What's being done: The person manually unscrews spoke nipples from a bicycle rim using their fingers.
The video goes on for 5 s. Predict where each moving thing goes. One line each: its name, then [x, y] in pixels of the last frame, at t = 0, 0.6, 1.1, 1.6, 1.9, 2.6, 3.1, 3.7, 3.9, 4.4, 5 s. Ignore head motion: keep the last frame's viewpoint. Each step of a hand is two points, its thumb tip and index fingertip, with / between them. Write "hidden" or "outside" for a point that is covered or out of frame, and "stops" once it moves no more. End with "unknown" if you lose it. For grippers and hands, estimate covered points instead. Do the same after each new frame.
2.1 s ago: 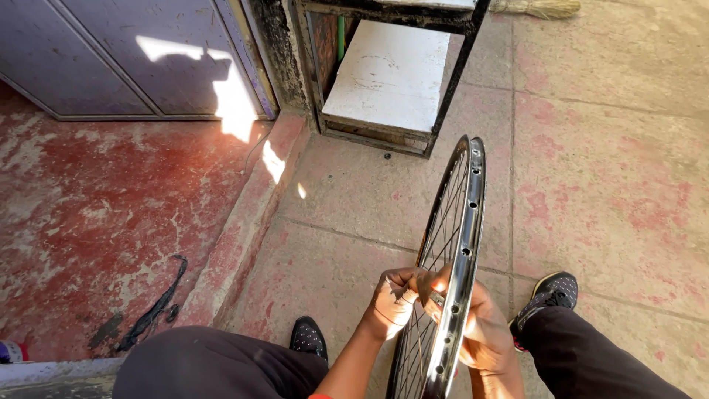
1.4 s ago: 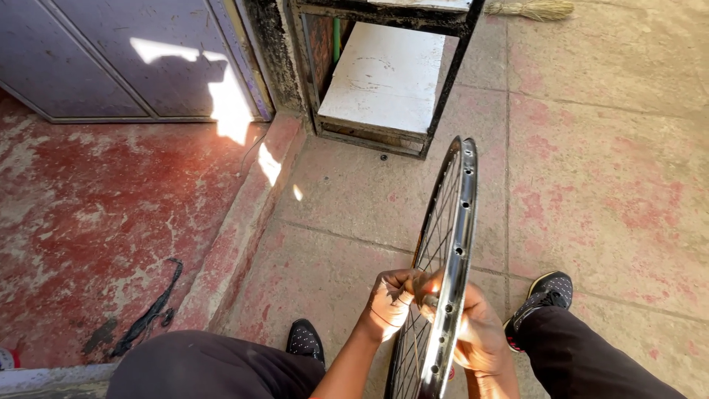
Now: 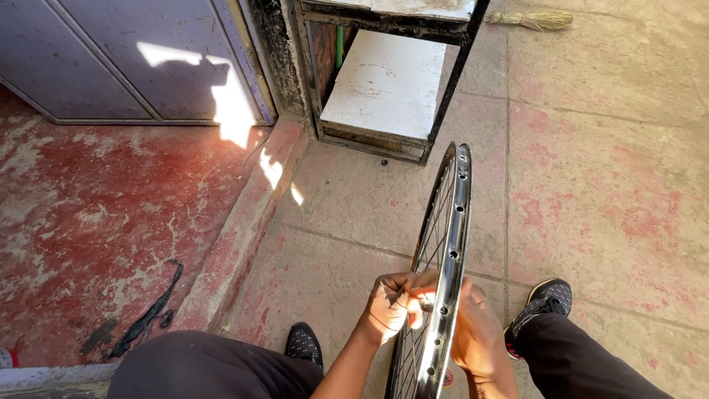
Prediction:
bicycle wheel: [435, 275] [437, 274] [441, 275] [434, 278] [458, 289] [459, 286] [464, 284] [471, 292] [471, 291] [457, 292] [451, 291]
round metal spoke wrench: hidden hidden [434, 314] [462, 309] [479, 306] [522, 298] [530, 302] [558, 304] [548, 307] [531, 309] [525, 311]
left hand: [421, 290]/[406, 303] [419, 293]/[412, 300] [424, 291]/[425, 298] [421, 295]/[404, 300] [446, 301]/[442, 306] [472, 300]/[479, 303] [478, 299]/[480, 302] [469, 329]/[463, 374] [461, 319]/[462, 308] [436, 292]/[433, 280] [426, 287]/[427, 285]
right hand: [464, 280]/[418, 299] [438, 298]/[428, 269] [466, 318]/[428, 292] [470, 270]/[430, 288] [508, 267]/[496, 266] [492, 267]/[485, 257] [498, 270]/[502, 260] [525, 269]/[527, 261] [516, 273]/[519, 265] [499, 281]/[499, 267] [488, 293]/[487, 277]

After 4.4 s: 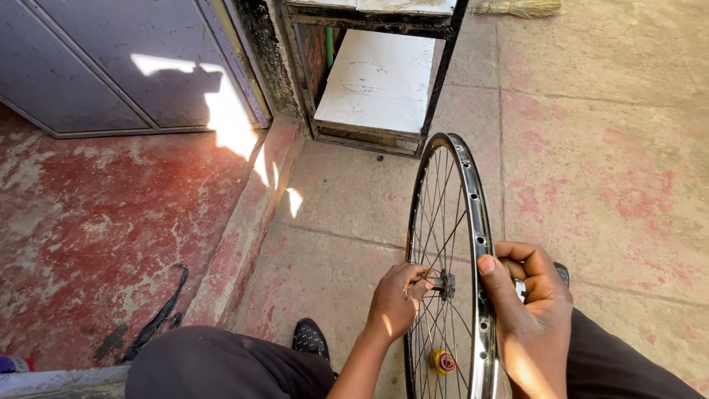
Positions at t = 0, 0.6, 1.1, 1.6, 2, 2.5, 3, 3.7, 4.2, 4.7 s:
bicycle wheel: [450, 280] [445, 280] [446, 279] [446, 279] [441, 281] [435, 280] [405, 270] [399, 270] [406, 276] [401, 275]
round metal spoke wrench: [518, 290] [514, 294] [513, 298] [517, 295] [499, 298] [488, 295] [453, 272] [459, 272] [469, 292] [468, 294]
left hand: [430, 282]/[428, 271] [422, 278]/[423, 276] [428, 255]/[426, 257] [428, 251]/[424, 251] [420, 252]/[414, 244] [409, 205]/[432, 211] [421, 245]/[424, 243] [378, 279]/[397, 234] [401, 273]/[403, 234] [399, 260]/[394, 231]
right hand: [487, 266]/[486, 252] [478, 278]/[476, 263] [473, 283]/[480, 268] [481, 279]/[489, 263] [462, 287]/[471, 270] [453, 283]/[459, 264] [438, 287]/[446, 253] [432, 296]/[462, 251] [442, 320]/[476, 266] [439, 325]/[476, 267]

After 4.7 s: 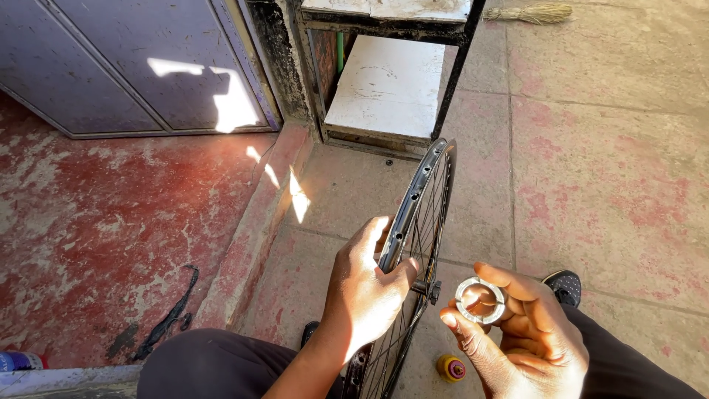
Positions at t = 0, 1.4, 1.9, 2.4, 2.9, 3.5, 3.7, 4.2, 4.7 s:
round metal spoke wrench: [480, 300] [480, 302] [481, 314] [463, 285] hidden hidden hidden hidden hidden
left hand: [410, 265]/[405, 236] [419, 253]/[407, 259] [420, 253]/[405, 258] [395, 238]/[404, 255] [416, 271]/[415, 242] [424, 281]/[418, 278] [428, 278]/[420, 272] [413, 277]/[421, 263] [426, 283]/[423, 280]
right hand: [450, 331]/[488, 274] [458, 333]/[496, 281] [457, 347]/[499, 294] [451, 309]/[471, 262] [407, 276]/[406, 246] [420, 277]/[420, 249] [433, 271]/[424, 258] [412, 278]/[423, 240] [429, 269]/[414, 262]

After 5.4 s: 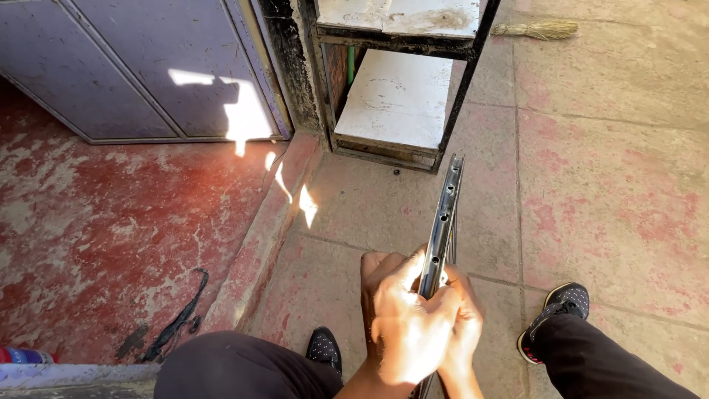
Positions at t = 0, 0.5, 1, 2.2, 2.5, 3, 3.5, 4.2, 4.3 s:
right hand: [418, 300]/[433, 274] [433, 295]/[447, 275] [446, 297]/[455, 258] [454, 298]/[441, 276] [454, 278]/[450, 276] [435, 299]/[454, 264] [448, 279]/[446, 279] [448, 279]/[448, 264] [453, 280]/[451, 262]

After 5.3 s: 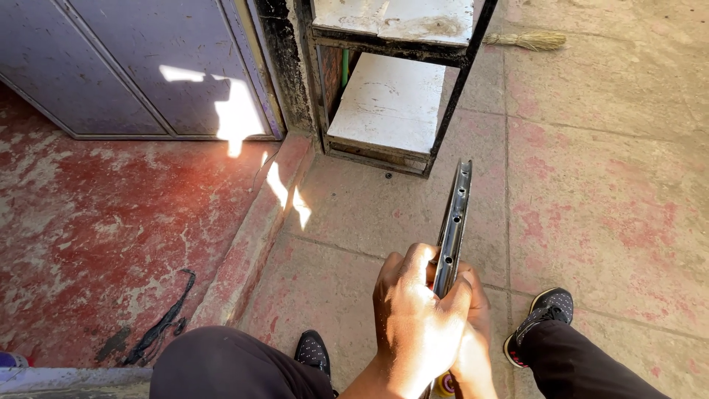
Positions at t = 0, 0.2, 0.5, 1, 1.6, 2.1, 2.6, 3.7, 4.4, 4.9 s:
left hand: [460, 283]/[446, 272] [457, 283]/[442, 276] [462, 288]/[444, 272] [460, 289]/[444, 270] [462, 289]/[445, 271] [458, 280]/[441, 266] [474, 287]/[454, 276] [456, 286]/[440, 266] [463, 287]/[450, 267] [452, 275]/[432, 257]
right hand: [429, 299]/[437, 275] [444, 295]/[439, 274] [457, 284]/[457, 277] [441, 293]/[437, 273] [461, 281]/[457, 278] [452, 289]/[443, 275] [475, 286]/[462, 278] [458, 281]/[452, 296] [458, 280]/[458, 272] [451, 283]/[437, 270]

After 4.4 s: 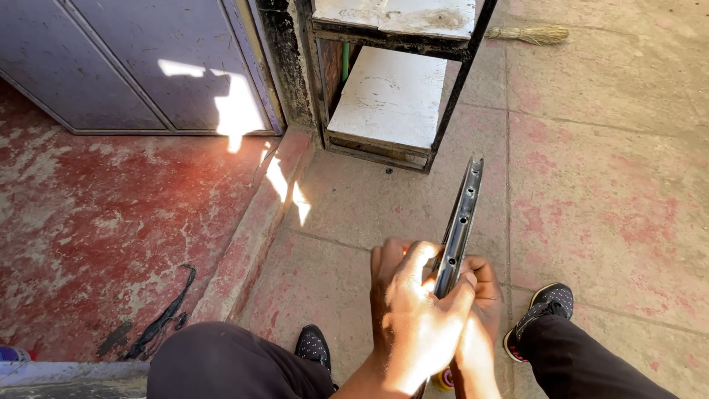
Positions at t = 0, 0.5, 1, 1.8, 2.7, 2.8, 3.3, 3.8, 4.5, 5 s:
left hand: [464, 284]/[450, 264] [452, 272]/[432, 255] [450, 276]/[436, 259] [459, 273]/[443, 255] [466, 282]/[447, 268] [471, 276]/[444, 263] [464, 285]/[445, 266] [455, 277]/[435, 262] [445, 284]/[439, 268] [446, 281]/[436, 268]
right hand: [458, 277]/[459, 269] [451, 281]/[437, 268] [446, 279]/[434, 267] [456, 271]/[445, 257] [458, 277]/[452, 270] [469, 275]/[451, 269] [450, 285]/[436, 268] [470, 270]/[458, 262] [434, 298]/[432, 307] [437, 290]/[434, 304]

